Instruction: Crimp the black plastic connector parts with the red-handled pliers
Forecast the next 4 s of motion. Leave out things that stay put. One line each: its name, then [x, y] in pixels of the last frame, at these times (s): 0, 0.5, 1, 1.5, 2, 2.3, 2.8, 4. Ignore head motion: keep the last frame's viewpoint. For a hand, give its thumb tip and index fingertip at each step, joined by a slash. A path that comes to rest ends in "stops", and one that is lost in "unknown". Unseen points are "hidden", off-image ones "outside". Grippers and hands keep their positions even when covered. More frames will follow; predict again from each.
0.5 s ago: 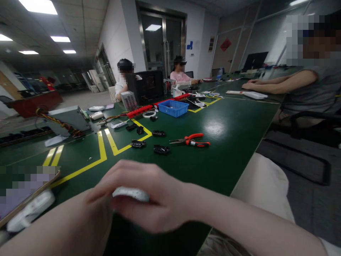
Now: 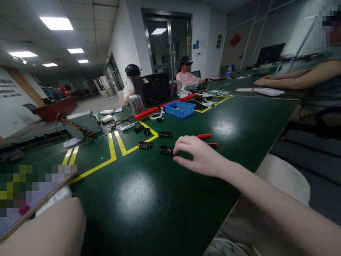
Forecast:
red-handled needle-nose pliers: [201, 140] [197, 141] [188, 130] [187, 132] [184, 140] [185, 137] [184, 140] [184, 140]
right hand: [176, 160]/[176, 157] [197, 147]/[197, 135] [195, 132]/[191, 124] [191, 134]/[189, 126] [188, 142]/[185, 135] [188, 140]/[187, 133] [187, 143]/[184, 136] [186, 143]/[186, 136]

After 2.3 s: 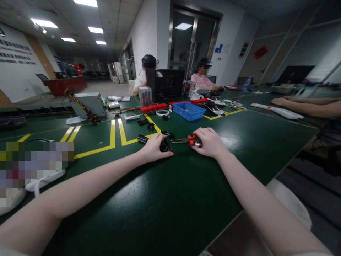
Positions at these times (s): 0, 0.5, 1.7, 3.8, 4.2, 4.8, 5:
left hand: [173, 154]/[169, 137] [173, 153]/[175, 140] [173, 152]/[177, 142] unknown
right hand: [193, 144]/[192, 137] [190, 147]/[190, 139] [190, 147]/[191, 140] [185, 149]/[192, 144] stops

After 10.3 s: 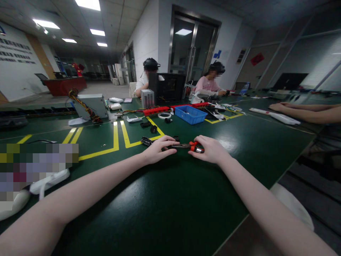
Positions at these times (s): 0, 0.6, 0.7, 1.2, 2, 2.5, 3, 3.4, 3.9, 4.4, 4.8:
red-handled needle-nose pliers: [192, 146] [191, 149] [190, 149] [190, 149] [190, 148] [190, 147] [189, 149] stops
left hand: [176, 151]/[181, 144] [175, 156]/[179, 147] [175, 157]/[178, 146] [176, 156]/[173, 144] [176, 155]/[176, 147] [176, 155]/[177, 147] [174, 157]/[176, 141] [175, 157]/[172, 148] [175, 157]/[172, 153] stops
right hand: [189, 151]/[194, 145] [188, 154]/[194, 150] [188, 154]/[194, 150] [188, 154]/[193, 150] [187, 153]/[192, 148] [191, 152]/[191, 145] [189, 154]/[190, 150] [189, 153]/[187, 147] [189, 154]/[187, 149] [189, 155]/[188, 151] [190, 153]/[187, 147]

